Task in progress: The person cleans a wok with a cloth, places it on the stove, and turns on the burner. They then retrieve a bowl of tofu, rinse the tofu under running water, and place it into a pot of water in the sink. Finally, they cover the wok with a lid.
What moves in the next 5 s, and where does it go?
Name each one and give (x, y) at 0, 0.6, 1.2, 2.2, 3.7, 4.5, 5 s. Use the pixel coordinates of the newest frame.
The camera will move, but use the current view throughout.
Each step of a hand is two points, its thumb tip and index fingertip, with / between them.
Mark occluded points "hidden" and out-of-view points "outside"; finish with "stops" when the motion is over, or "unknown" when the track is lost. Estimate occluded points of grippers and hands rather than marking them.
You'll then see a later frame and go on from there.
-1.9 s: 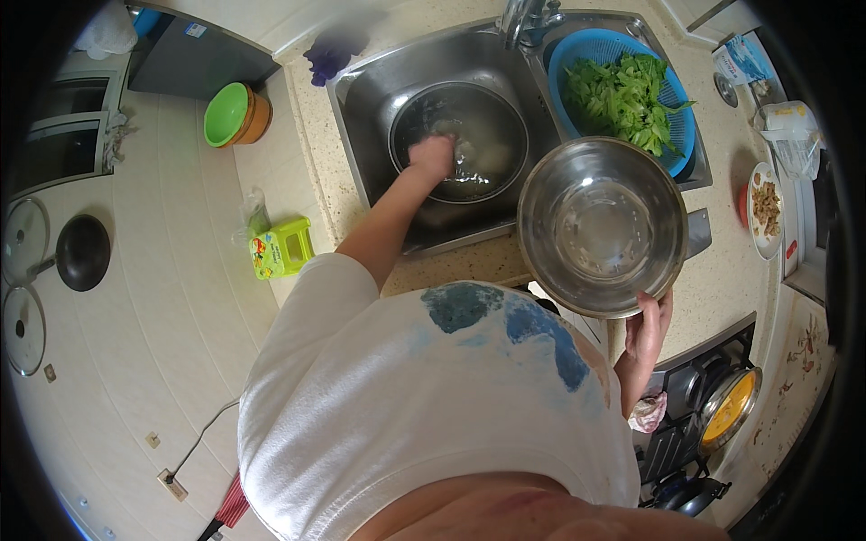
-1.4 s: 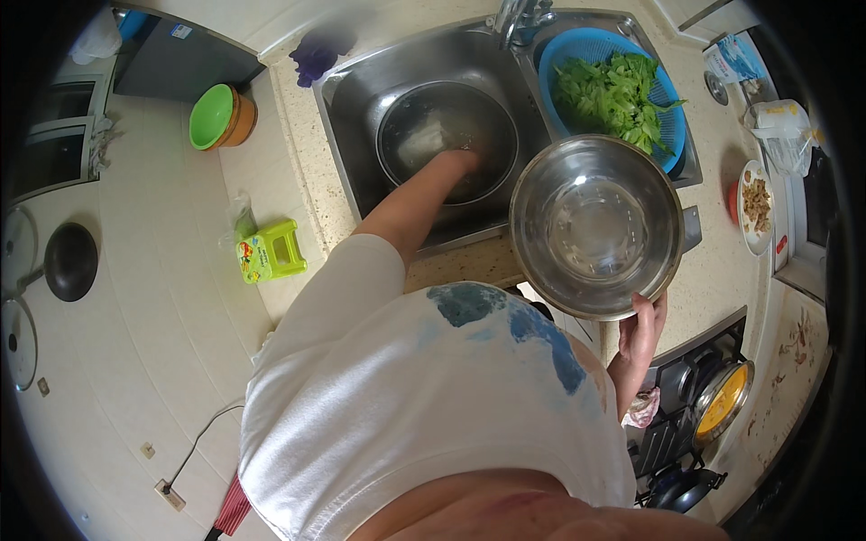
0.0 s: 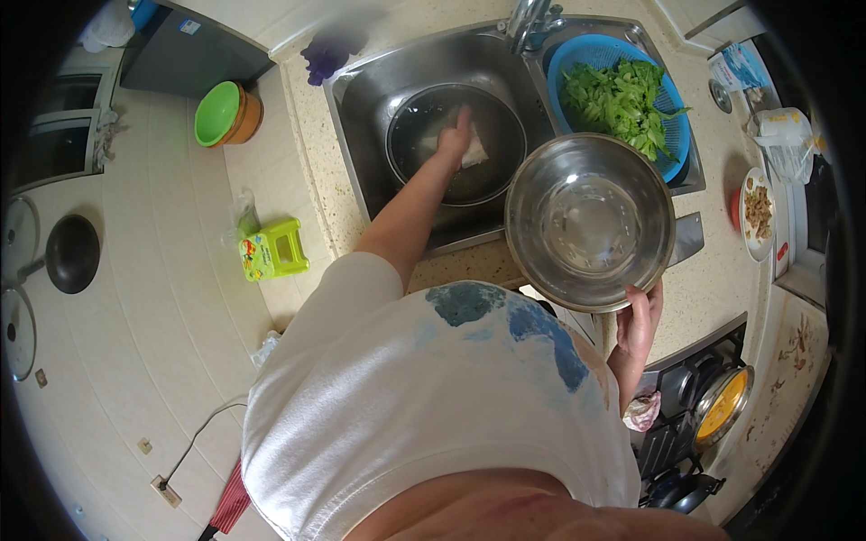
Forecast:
white tofu piece: (472, 149) (477, 149) (476, 145) (467, 138) (559, 186) stops
left hand: (468, 113)/(466, 133) (464, 116)/(480, 133) (490, 131)/(489, 126) (470, 144)/(463, 120) (459, 182)/(468, 177) (444, 174)/(444, 164) (469, 144)/(466, 140)
right hand: (632, 287)/(641, 259) (630, 286)/(639, 257) (630, 283)/(638, 256) (628, 274)/(641, 247) (621, 282)/(622, 262) stops

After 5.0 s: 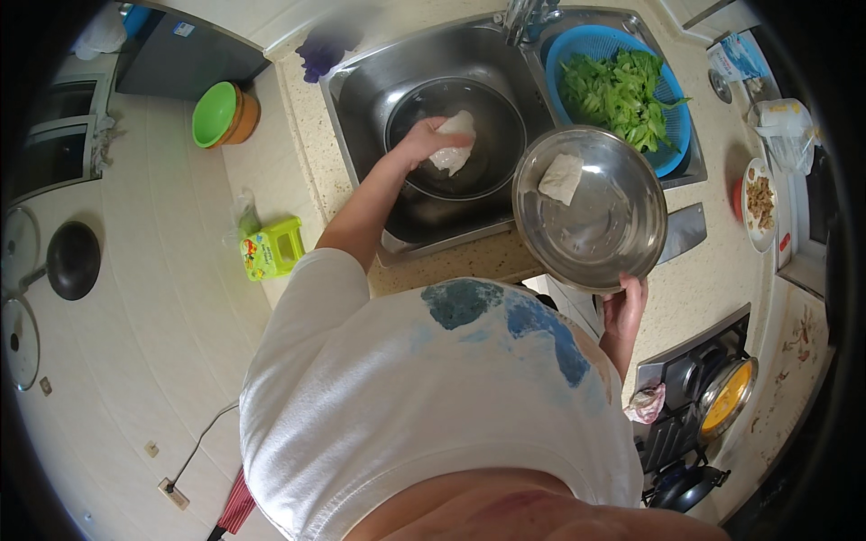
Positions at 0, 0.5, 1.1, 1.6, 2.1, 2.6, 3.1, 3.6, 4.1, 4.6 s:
white tofu piece: (453, 142) (468, 145) (520, 127) (568, 206) stops
left hand: (467, 137)/(464, 132) (476, 151)/(477, 132) (522, 143)/(517, 112) (582, 179)/(585, 157) (456, 133)/(443, 116) (487, 176)/(481, 158) (478, 179)/(472, 164) (465, 141)/(458, 119) (471, 137)/(462, 123) (447, 102)/(453, 99)

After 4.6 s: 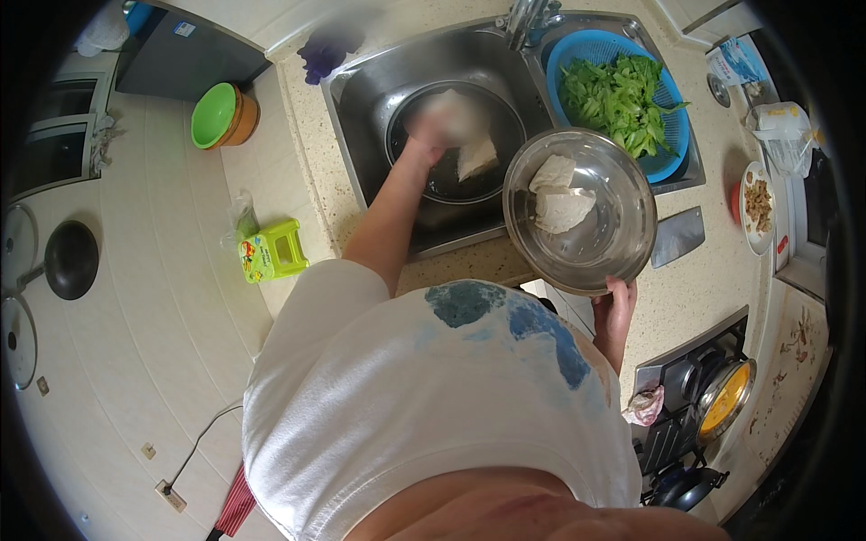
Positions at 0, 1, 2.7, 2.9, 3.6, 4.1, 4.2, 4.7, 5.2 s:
white tofu piece: (563, 210) hidden (567, 209) (560, 206) (572, 199) stops
white tofu piece: (456, 116) (587, 229) (589, 238) (584, 233) (596, 228) stops
large white tofu piece: hidden hidden (467, 155) (455, 143) (560, 239) stops
small white tofu piece: hidden hidden hidden hidden hidden hidden hidden (451, 186) (465, 144)
left hand: (449, 107)/(455, 104) (584, 245)/(597, 216) (468, 151)/(476, 125) (463, 139)/(458, 103) (492, 134)/(487, 115) (468, 150)/(466, 138) (463, 163)/(461, 153) (458, 183)/(463, 178) (458, 130)/(468, 114)

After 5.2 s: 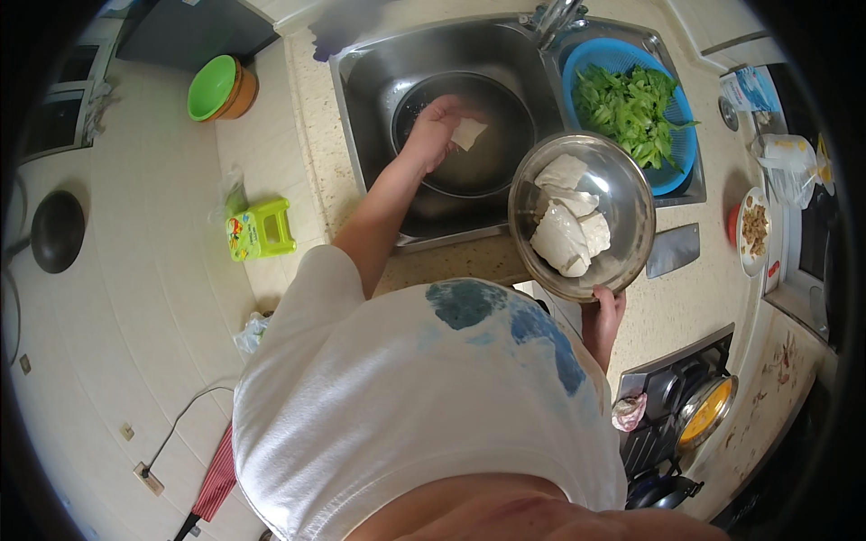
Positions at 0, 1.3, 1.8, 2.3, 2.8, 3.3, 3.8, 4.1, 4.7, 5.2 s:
stainless steel bowl: (582, 216) (581, 211) (585, 208) (616, 233) (647, 311) (664, 304) (660, 317) stops
white tofu piece: (562, 172) (556, 168) (567, 164) (606, 182) (653, 280) (673, 272) (664, 272) stops
white tofu piece: (576, 202) (575, 196) (582, 195) (612, 215) (647, 302) (663, 292) stops
white tofu piece: (597, 234) (596, 228) (597, 228) (626, 254) (639, 332) (652, 318) stops
large white tofu piece: (560, 239) (557, 232) (561, 229) (598, 257) (630, 325) (649, 315) (642, 327) stops
small white tofu piece: (468, 134) (596, 159) (603, 189) (637, 213) (660, 311) (675, 306) (672, 298) stops
left hand: (463, 118)/(475, 103) (449, 141)/(446, 140) (466, 190)/(465, 164) (443, 159)/(447, 147) (454, 119)/(442, 103) (522, 150)/(510, 138) (546, 146)/(545, 134) (564, 153)/(560, 145) (636, 215)/(648, 199) (600, 179)/(590, 176)
right hand: (598, 289)/(605, 265) (601, 282)/(606, 262) (599, 277)/(598, 266) (611, 299)/(610, 283) (614, 340)/(616, 327) (625, 311)/(624, 299) (583, 386)/(577, 378) (567, 392)/(562, 386) (555, 391)/(553, 383) (555, 394)/(551, 386)

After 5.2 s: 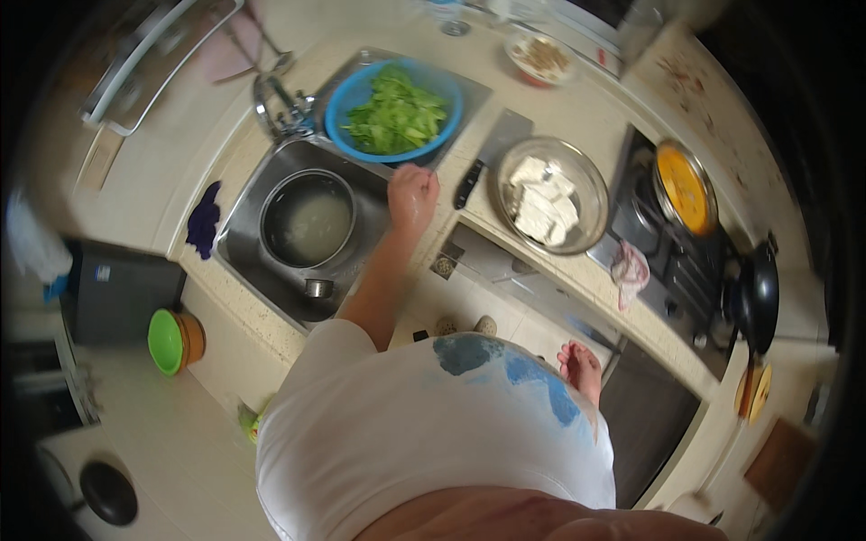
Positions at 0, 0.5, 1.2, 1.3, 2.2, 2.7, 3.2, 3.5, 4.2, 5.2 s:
cleaver with black handle: (498, 146) (498, 146) (498, 146) (498, 146) (498, 146) (498, 146) (498, 146) (498, 146) (498, 146) (456, 103)
left hand: (432, 180)/(426, 185) (363, 238)/(360, 230) (332, 332)/(306, 318) (324, 347)/(298, 334) (321, 347)/(312, 333) (320, 376)/(306, 358) (288, 391)/(284, 386) (309, 351)/(302, 334) (451, 221)/(449, 201) (411, 157)/(403, 134)
right hand: (578, 348)/(570, 346) (565, 315)/(560, 315) (514, 307)/(509, 309) (501, 304)/(496, 306) (462, 333)/(457, 336) (434, 305)/(430, 310) (419, 342)/(417, 345) (476, 348)/(467, 359) (581, 335)/(572, 337) (562, 251)/(557, 255)

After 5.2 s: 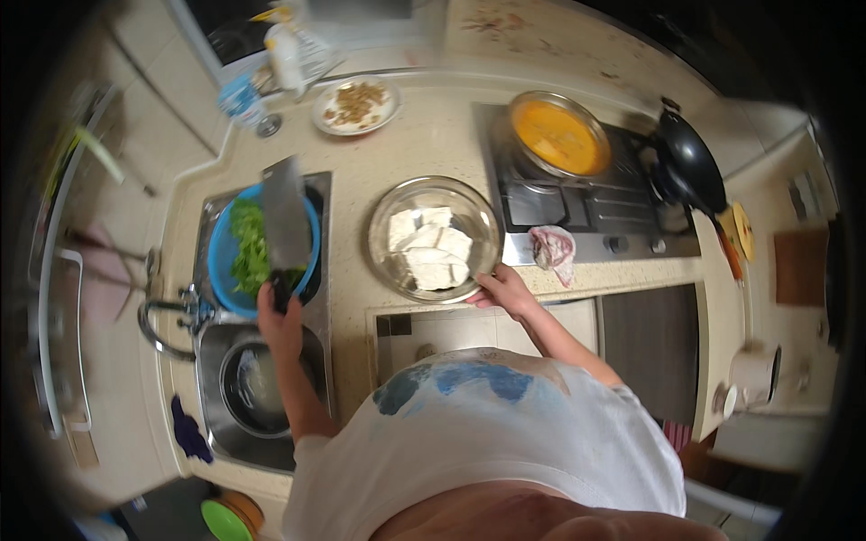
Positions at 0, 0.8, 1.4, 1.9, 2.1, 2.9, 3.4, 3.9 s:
stainless steel bowl: (434, 239) (432, 208) stops
cleaver with black handle: (286, 227) (557, 235) (707, 346) (710, 331) (710, 325) (724, 329) (731, 332) (731, 332)
large white tofu piece: (433, 269) (442, 230) hidden hidden hidden hidden hidden hidden
left hand: (290, 297)/(269, 281) (497, 308)/(505, 294) (671, 337)/(673, 331) (798, 256)/(803, 249) unknown
right hand: (474, 273)/(473, 275) (518, 300)/(499, 279) (692, 356)/(686, 358) (695, 347)/(698, 351) (692, 345)/(697, 348) (697, 355)/(701, 349) (707, 361)/(709, 353) (716, 351)/(717, 347)

